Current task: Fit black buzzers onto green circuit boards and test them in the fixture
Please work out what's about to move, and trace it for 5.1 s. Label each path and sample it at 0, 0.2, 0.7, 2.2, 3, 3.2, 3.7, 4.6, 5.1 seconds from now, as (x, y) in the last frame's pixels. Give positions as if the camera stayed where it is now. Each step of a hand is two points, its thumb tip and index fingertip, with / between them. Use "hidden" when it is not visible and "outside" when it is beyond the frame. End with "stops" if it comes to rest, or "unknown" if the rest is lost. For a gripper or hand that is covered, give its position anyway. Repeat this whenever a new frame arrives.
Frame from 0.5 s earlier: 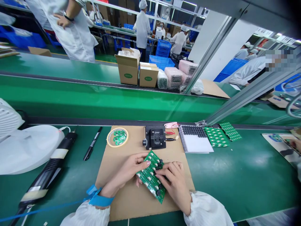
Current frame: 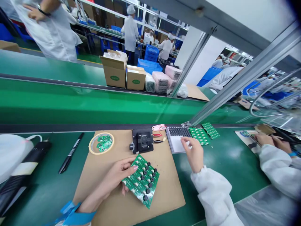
black buzzer: hidden (184, 136) (165, 156) hidden hidden hidden hidden hidden hidden
black buzzer: hidden hidden hidden (182, 138) (143, 186) (138, 190) (136, 192) hidden hidden
left hand: (140, 167)/(141, 158) (140, 167)/(141, 158) (139, 168)/(142, 159) (139, 168)/(142, 158) (139, 168)/(142, 159) (140, 169)/(143, 160) (139, 168)/(142, 159) (140, 168)/(143, 159) (140, 169)/(139, 169)
right hand: (181, 141)/(179, 142) (187, 136)/(185, 137) (169, 157)/(167, 157) (181, 142)/(180, 141) (148, 183)/(146, 183) (140, 191)/(139, 191) (140, 191)/(138, 191) (187, 135)/(186, 136) (188, 136)/(187, 137)

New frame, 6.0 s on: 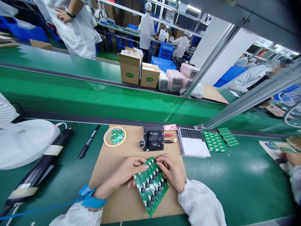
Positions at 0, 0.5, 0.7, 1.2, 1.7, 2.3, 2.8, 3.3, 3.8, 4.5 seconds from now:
green circuit board panel: (151, 186) (151, 186) (151, 186) (150, 186) (153, 180) (152, 177) (153, 180) (154, 182) (155, 184) (158, 185)
black buzzer: hidden hidden hidden hidden hidden (203, 137) (190, 145) (160, 160) (160, 163) (164, 164)
left hand: (151, 166)/(149, 167) (150, 166)/(148, 168) (151, 166)/(148, 168) (151, 166)/(148, 168) (150, 175)/(146, 170) (148, 166)/(147, 164) (148, 167)/(151, 162) (148, 167)/(149, 161) (150, 170)/(150, 164) (156, 173)/(151, 169)
right hand: (157, 162)/(155, 162) (157, 162)/(156, 163) (157, 162)/(156, 165) (157, 168)/(152, 164) (199, 141)/(199, 140) (203, 138)/(202, 138) (191, 147)/(190, 147) (161, 162)/(160, 162) (161, 165)/(161, 166) (165, 166)/(163, 167)

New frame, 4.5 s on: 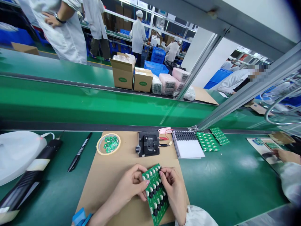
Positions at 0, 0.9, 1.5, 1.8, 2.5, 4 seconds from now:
black buzzer: hidden hidden (178, 138) (181, 138) (156, 171) hidden
right hand: (162, 171)/(160, 173) (162, 171)/(160, 173) (179, 138)/(177, 140) (182, 141)/(181, 140) (159, 173)/(157, 173) (184, 139)/(183, 141)

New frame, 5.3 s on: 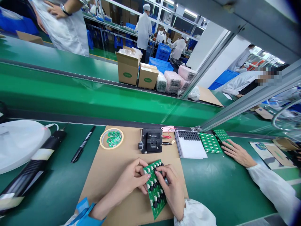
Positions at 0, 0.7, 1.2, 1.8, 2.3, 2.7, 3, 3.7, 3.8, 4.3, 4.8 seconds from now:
green circuit board panel: (155, 189) (154, 189) (156, 185) (157, 185) (155, 186) (154, 187) (159, 186) (159, 184) (157, 186) stops
black buzzer: hidden hidden (188, 139) (167, 157) (153, 169) (153, 170) hidden hidden hidden hidden hidden
black buzzer: hidden hidden hidden hidden hidden hidden hidden (171, 153) (154, 167) (153, 170) (153, 173)
right hand: (158, 172)/(156, 172) (157, 173)/(155, 175) (188, 141)/(185, 141) (171, 157)/(169, 157) (156, 171)/(154, 171) (155, 173)/(154, 174) (173, 158)/(169, 158) (174, 154)/(173, 153) (157, 168)/(155, 167) (155, 172)/(154, 172) (154, 174)/(155, 176)

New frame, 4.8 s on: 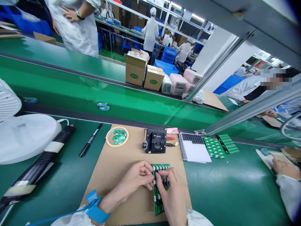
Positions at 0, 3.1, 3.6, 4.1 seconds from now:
green circuit board panel: (159, 188) (253, 185) stops
small oval circuit board with screen: (30, 100) (30, 100) (30, 100) (115, 110)
small oval circuit board with screen: (102, 105) (102, 105) (167, 109) hidden
small oval green circuit board: (104, 109) (104, 109) (168, 113) hidden
right hand: (158, 173)/(158, 176) (162, 121)/(162, 115) (155, 118)/(154, 113) unknown

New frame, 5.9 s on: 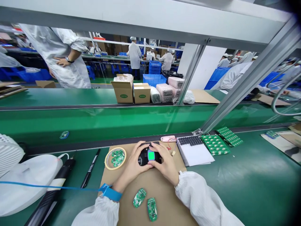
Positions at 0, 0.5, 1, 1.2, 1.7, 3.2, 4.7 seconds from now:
small oval circuit board with screen: (151, 155) (152, 155) (157, 137) (159, 126) (164, 127) stops
small oval circuit board with screen: (152, 209) (152, 209) (152, 209) (152, 209) (151, 213) (151, 155) hidden
right hand: (148, 161)/(150, 144) (148, 161)/(150, 145) (155, 140)/(153, 131) (157, 124)/(158, 123) (147, 225)/(143, 201) (149, 160)/(151, 144) (151, 127)/(152, 122)

